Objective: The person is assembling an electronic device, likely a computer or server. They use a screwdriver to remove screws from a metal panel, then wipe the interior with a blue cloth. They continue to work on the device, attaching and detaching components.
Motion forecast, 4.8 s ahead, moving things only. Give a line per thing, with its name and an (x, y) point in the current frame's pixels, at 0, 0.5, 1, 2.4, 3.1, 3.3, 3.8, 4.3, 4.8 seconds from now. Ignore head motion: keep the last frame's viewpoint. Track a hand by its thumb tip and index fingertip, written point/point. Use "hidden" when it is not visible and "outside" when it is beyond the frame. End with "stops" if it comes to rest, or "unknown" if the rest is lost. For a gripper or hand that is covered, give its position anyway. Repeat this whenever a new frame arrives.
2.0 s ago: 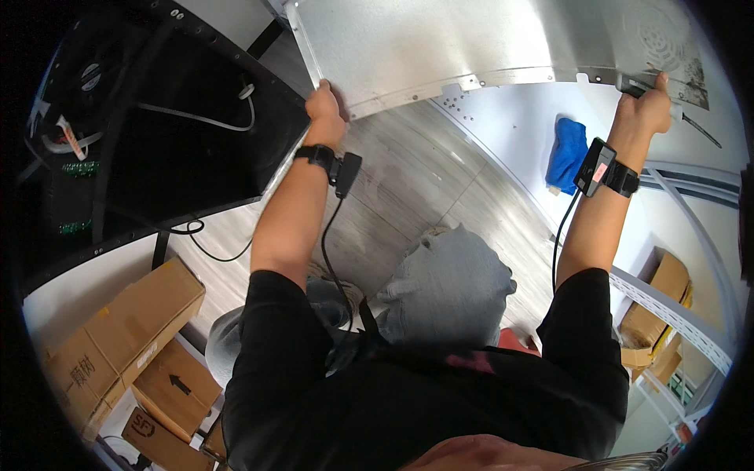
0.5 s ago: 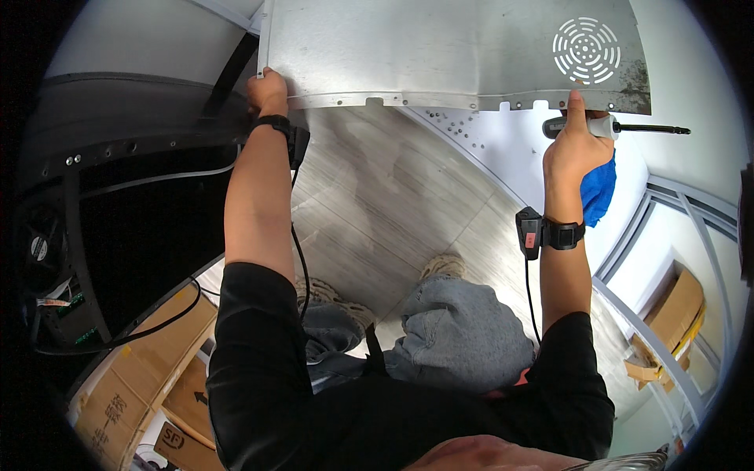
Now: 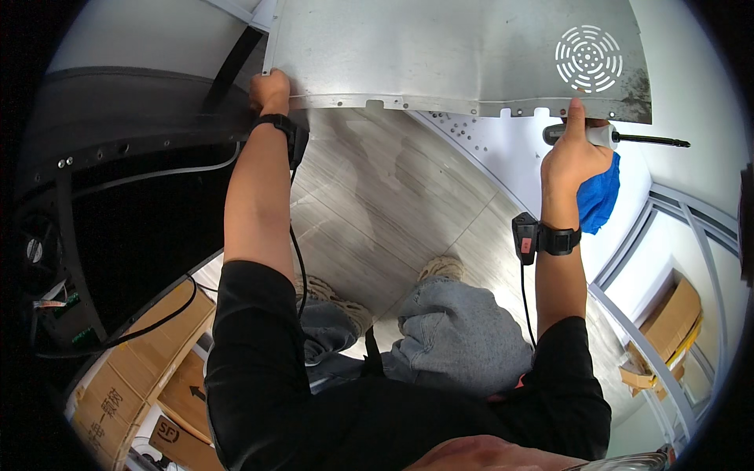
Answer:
grey metal panel with round vent: (454, 45) (451, 44) (442, 45) (460, 16) (449, 26) (466, 42) stops
grey-handled screwdriver: (609, 137) (610, 134) (610, 133) (586, 124) (566, 136) (561, 134) (539, 153) (419, 157) (409, 180)
left hand: (275, 70)/(267, 78) (288, 68)/(270, 77) (340, 100)/(333, 102) (349, 51)/(353, 52) (364, 71)/(361, 65) (370, 107)/(370, 99) (365, 179)/(366, 173) (304, 211)/(294, 212) (304, 208)/(301, 213)
right hand: (576, 101)/(582, 101) (581, 101)/(588, 101) (583, 100)/(590, 102) (554, 94)/(562, 104) (544, 114)/(543, 120) (539, 114)/(540, 117) (517, 134)/(518, 134) (403, 159)/(407, 158) (394, 181)/(398, 182)

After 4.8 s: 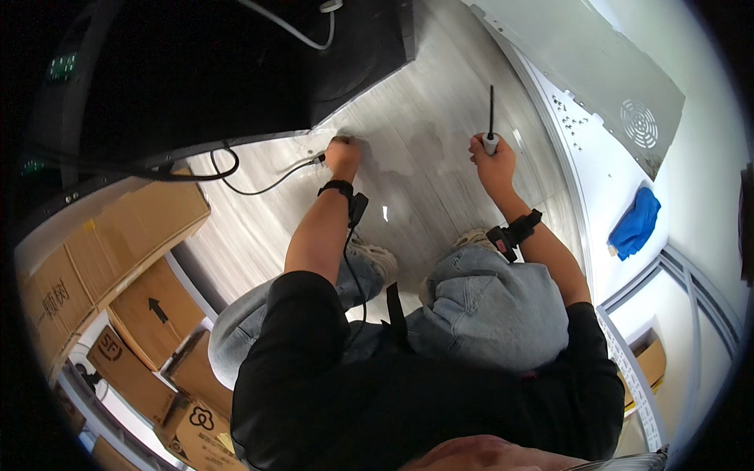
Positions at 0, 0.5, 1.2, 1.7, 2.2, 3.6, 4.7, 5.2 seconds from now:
grey-handled screwdriver: (490, 141) (533, 163) (611, 206) (617, 198) stops
small metal screw: (343, 139) (509, 130) (592, 162) (594, 168) stops
left hand: (352, 137)/(345, 143) (499, 131)/(499, 131) (579, 163)/(576, 155) (573, 175)/(570, 172) (592, 208)/(587, 209) unknown
right hand: (472, 138)/(474, 140) (518, 163)/(523, 158) (593, 210)/(605, 209) (601, 200)/(610, 202) (623, 212)/(648, 211) unknown

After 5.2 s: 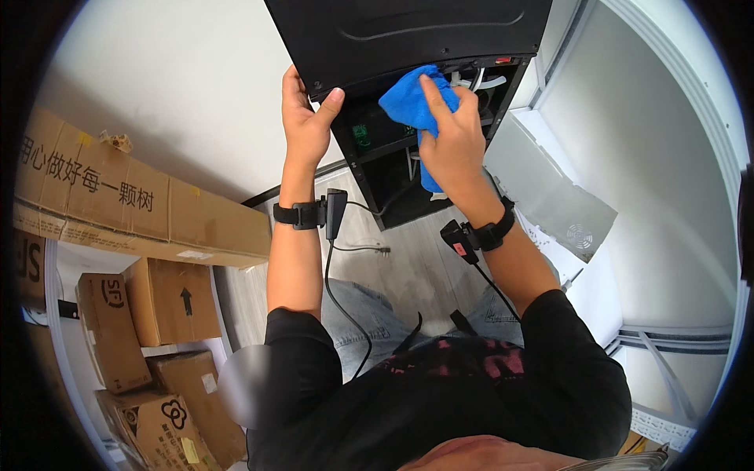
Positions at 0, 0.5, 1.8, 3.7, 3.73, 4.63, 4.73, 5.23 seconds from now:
grey-handled screwdriver: (571, 282) (571, 282) (571, 282) (571, 282) (571, 282) (611, 265) (613, 244) (584, 106)
blue cloth: (422, 112) (413, 116) (444, 112) (580, 313) stops
left hand: (344, 87)/(316, 60) (343, 88)/(319, 62) (358, 89)/(315, 64) (563, 304)/(560, 303) (561, 299)/(558, 299) (508, 229)/(513, 221) (509, 211)/(515, 202) (525, 43)/(531, 66)
right hand: (432, 125)/(423, 81) (411, 133)/(423, 82) (439, 123)/(451, 77) (584, 308)/(598, 306) (586, 306)/(599, 303) (607, 275)/(606, 275) (612, 259)/(611, 255) (597, 169)/(581, 144)

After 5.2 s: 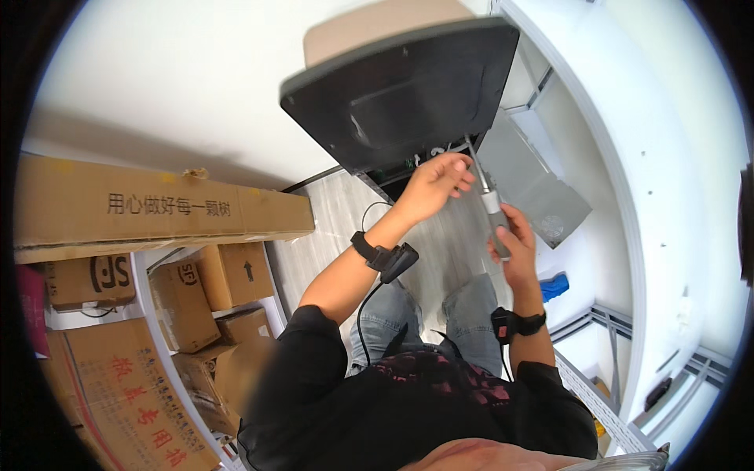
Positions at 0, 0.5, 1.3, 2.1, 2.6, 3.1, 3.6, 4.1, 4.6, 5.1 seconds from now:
grey-handled screwdriver: (490, 200) (449, 161) (443, 142) (443, 132) (435, 137) (434, 134) (441, 137) (440, 136) (434, 139) (441, 141)
left hand: (460, 162)/(470, 163) (423, 96)/(433, 95) (415, 80)/(424, 82) (397, 68)/(395, 36) (397, 71)/(396, 44) (398, 72)/(398, 47) stops
right hand: (500, 229)/(501, 206) (474, 195)/(456, 174) (469, 173)/(450, 159) (451, 175)/(450, 152) (438, 165)/(435, 154) (447, 162)/(433, 152) (437, 165)/(439, 149) (439, 163)/(438, 153) (427, 164)/(424, 155) (430, 172)/(432, 152)

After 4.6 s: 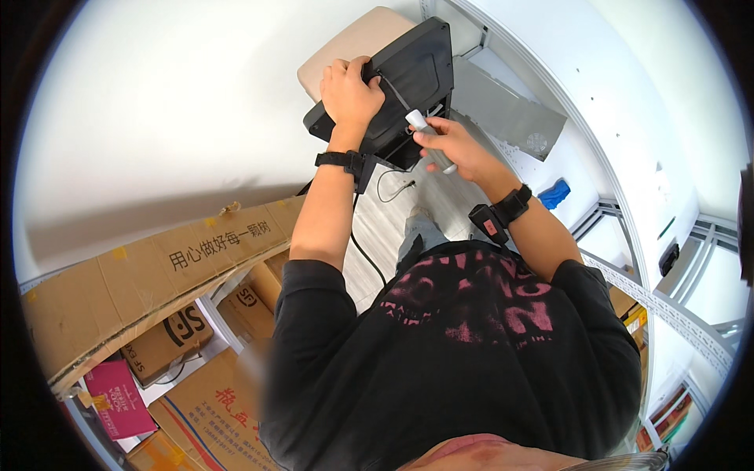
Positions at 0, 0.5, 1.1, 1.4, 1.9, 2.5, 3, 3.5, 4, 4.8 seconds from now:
grey-handled screwdriver: (416, 120) (420, 119) (420, 121) (418, 122) (427, 128) (522, 147) (599, 189) (607, 187) (620, 196) (573, 127)
small metal screw: (378, 71) (380, 70) (379, 72) (380, 73) (382, 77) (507, 79) (610, 137) (600, 117) (616, 134) (614, 135)
left hand: (375, 80)/(369, 62) (376, 79)/(369, 61) (375, 80)/(369, 62) (375, 80)/(369, 63) (373, 78)/(366, 61) (499, 75)/(505, 83) (602, 128)/(602, 134) (591, 107)/(591, 112) (602, 134)/(604, 131) (509, 112)/(506, 108)
right hand: (417, 137)/(413, 130) (421, 141)/(417, 126) (423, 142)/(420, 131) (437, 137)/(420, 128) (447, 144)/(428, 135) (539, 170)/(521, 147) (606, 209)/(597, 189) (615, 206)/(606, 189) (623, 217)/(617, 198) (582, 149)/(570, 130)

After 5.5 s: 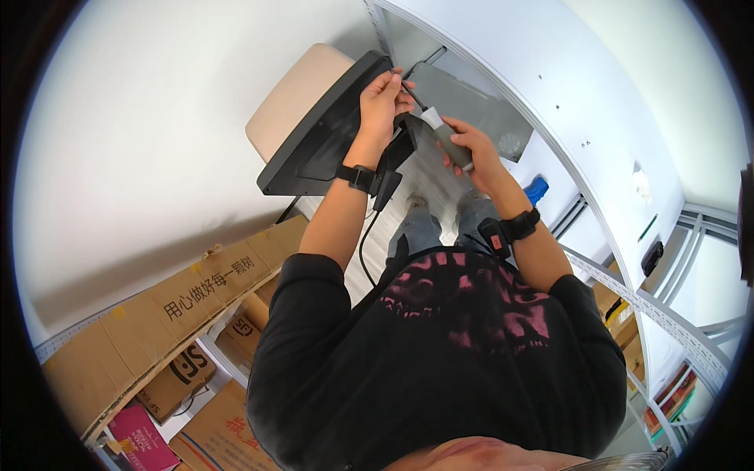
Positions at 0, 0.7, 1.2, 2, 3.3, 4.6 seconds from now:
grey-handled screwdriver: (431, 118) (424, 106) (423, 102) (422, 103) (424, 105) (424, 108)
left hand: (397, 76)/(404, 71) (386, 70)/(392, 66) (383, 69)/(390, 65) (388, 68)/(396, 71) (399, 73)/(402, 78) (399, 73)/(403, 73)
right hand: (455, 136)/(440, 120) (452, 119)/(433, 109) (450, 115)/(433, 105) (447, 119)/(432, 112) (441, 126)/(434, 108) (448, 124)/(436, 117)

